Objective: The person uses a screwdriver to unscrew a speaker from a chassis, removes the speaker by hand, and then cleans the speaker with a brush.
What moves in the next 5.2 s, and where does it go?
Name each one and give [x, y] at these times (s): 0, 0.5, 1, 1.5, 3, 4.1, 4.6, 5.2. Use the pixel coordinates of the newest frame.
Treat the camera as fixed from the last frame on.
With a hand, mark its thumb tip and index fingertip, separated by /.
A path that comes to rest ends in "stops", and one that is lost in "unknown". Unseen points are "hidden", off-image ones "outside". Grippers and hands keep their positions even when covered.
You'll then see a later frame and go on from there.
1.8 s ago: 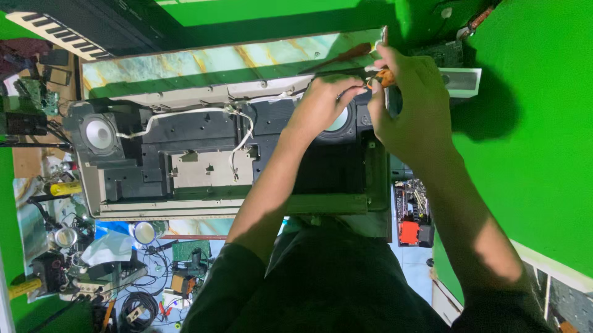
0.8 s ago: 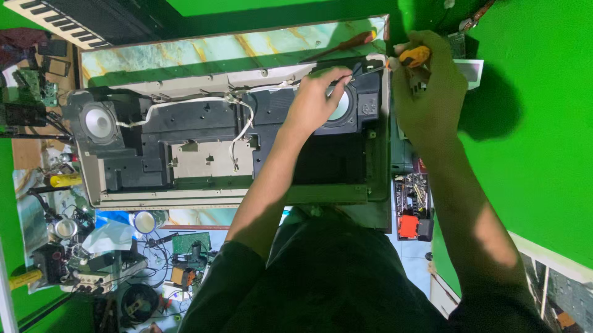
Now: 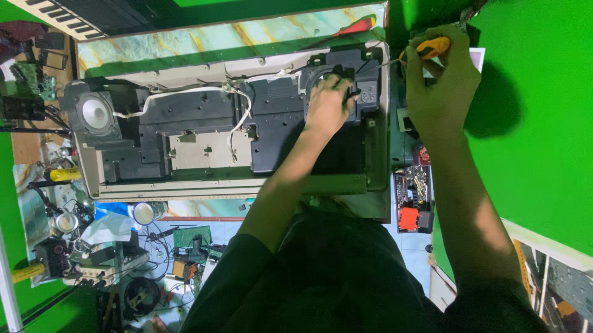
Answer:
orange-handled screwdriver: [405, 56] [404, 54] [404, 51] [402, 50] [303, 213] [301, 222] [303, 210] [331, 186]
left hand: [352, 99]/[349, 81] [354, 102]/[357, 90] [357, 98]/[359, 86] [337, 72]/[341, 61] [227, 178]/[233, 173] [248, 201]/[249, 189] [238, 208]/[232, 210] [267, 166]/[270, 161]
right hand: [412, 54]/[426, 39] [409, 50]/[423, 35] [408, 46]/[425, 32] [406, 42]/[421, 35] [312, 226]/[308, 210] [305, 238]/[306, 233] [310, 233]/[310, 226] [331, 211]/[332, 192]

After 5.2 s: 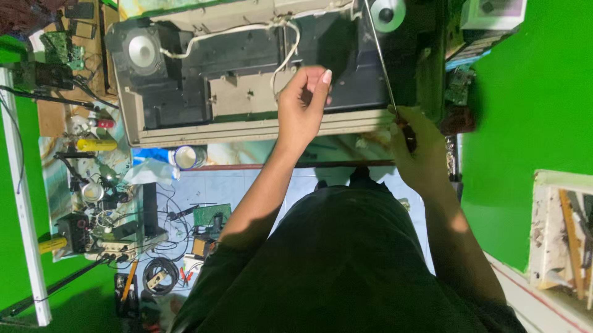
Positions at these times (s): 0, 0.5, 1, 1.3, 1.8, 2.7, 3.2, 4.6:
orange-handled screwdriver: [393, 102] [460, 31] [463, 22] [454, 24] [448, 28] [405, 74] [356, 136] [308, 165]
left hand: [329, 78]/[330, 77] [391, 14]/[389, 12] [400, 10]/outside [395, 17]/[389, 0] [387, 28]/[391, 15] [331, 84]/[335, 83] [293, 132]/[298, 130] [313, 171]/[319, 167]
right hand: [393, 130]/[393, 110] [453, 61]/[456, 40] [461, 41]/[460, 26] [451, 42]/[452, 29] [446, 48]/[446, 34] [401, 98]/[401, 82] [355, 160]/[355, 145] [325, 193]/[329, 179]

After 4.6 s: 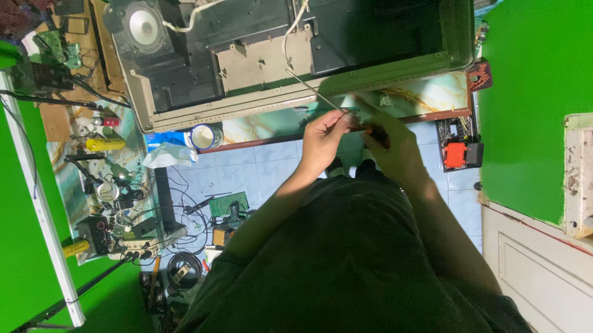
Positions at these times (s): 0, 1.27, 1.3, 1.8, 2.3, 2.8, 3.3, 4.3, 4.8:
orange-handled screwdriver: [343, 111] [282, 125] [280, 124] [271, 119] [275, 117] [270, 114] stops
crumpled white tissue: [385, 100] [381, 99] [380, 97] [373, 98] [358, 104] [361, 94] [410, 2] outside outside
left hand: [348, 117]/[353, 113] [294, 124]/[299, 117] [290, 123]/[296, 117] [283, 123]/[290, 111] [295, 120]/[295, 107] [307, 86]/[300, 60] [369, 17]/outside [368, 23]/outside [370, 26]/outside
right hand: [365, 136]/[368, 122] [380, 110]/[382, 100] [378, 109]/[380, 98] [372, 107]/[375, 99] [354, 112]/[354, 102] [357, 96]/[357, 84] [408, 1]/outside outside outside

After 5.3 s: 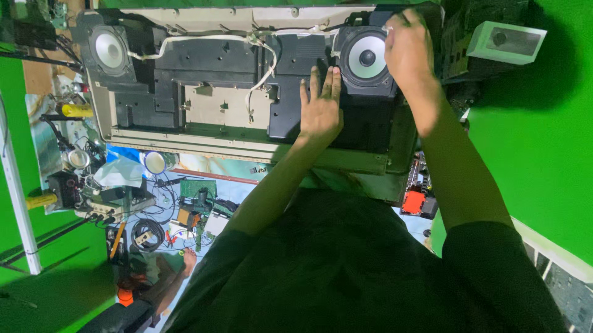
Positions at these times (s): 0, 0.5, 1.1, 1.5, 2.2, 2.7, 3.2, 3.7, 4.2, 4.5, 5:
crumpled white tissue: [388, 30] [349, 22] [356, 83] [344, 163] [332, 183] [328, 183] [328, 183] hidden hidden hidden hidden
left hand: [334, 107]/[333, 70] [332, 108]/[334, 71] [326, 117]/[322, 88] [316, 159]/[308, 163] [282, 198]/[284, 192] [283, 199]/[282, 195] [302, 163]/[300, 160] [331, 83]/[328, 72] [337, 50]/[337, 37] [333, 58]/[330, 44] [342, 62]/[333, 46]
right hand: [394, 33]/[390, 24] [360, 39]/[350, 28] [363, 85]/[358, 77] [347, 173]/[349, 160] [330, 188]/[334, 182] [332, 197]/[339, 193] [365, 174]/[369, 168] [389, 81]/[397, 81] [391, 58]/[393, 61] [389, 56]/[395, 60] [392, 61]/[397, 61]

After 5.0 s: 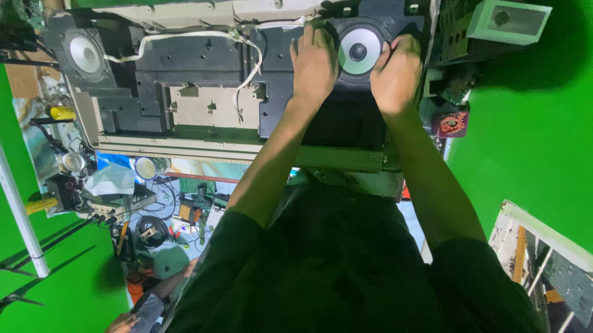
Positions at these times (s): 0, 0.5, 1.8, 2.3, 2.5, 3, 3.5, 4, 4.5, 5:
round speaker with white cone: [359, 51] [357, 53] [353, 57] [352, 60] [354, 58] [354, 55] [361, 53] [366, 52] [361, 56] [352, 62]
left hand: [333, 50]/[322, 33] [328, 51]/[323, 38] [310, 67]/[326, 46] [321, 55]/[324, 41] [329, 53]/[325, 48] [328, 44]/[324, 43] [331, 46]/[326, 36] [334, 43]/[330, 40] [331, 41]/[328, 43] [315, 48]/[319, 45]
right hand: [388, 46]/[393, 46] [371, 41]/[380, 23] [355, 36]/[355, 29] unknown

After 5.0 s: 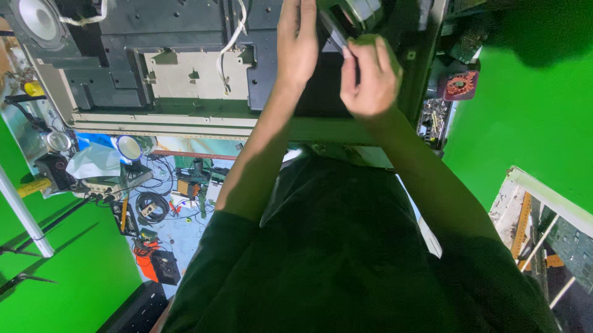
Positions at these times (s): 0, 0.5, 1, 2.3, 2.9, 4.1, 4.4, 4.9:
round speaker with white cone: [352, 14] [348, 18] [337, 32] [309, 48] [302, 52] [287, 52] stops
left hand: outside [312, 19]/outside [300, 31]/[311, 24] [284, 24]/[284, 10] [281, 35]/[284, 24] [277, 99]/[265, 71] [255, 109]/[254, 90] [236, 172]/[237, 167]
right hand: [350, 53]/[354, 45] [329, 64]/[329, 56] [327, 85]/[321, 71] [319, 72]/[325, 66] [317, 76]/[330, 72] [309, 96]/[309, 64] [310, 105]/[311, 86] [299, 165]/[302, 154]

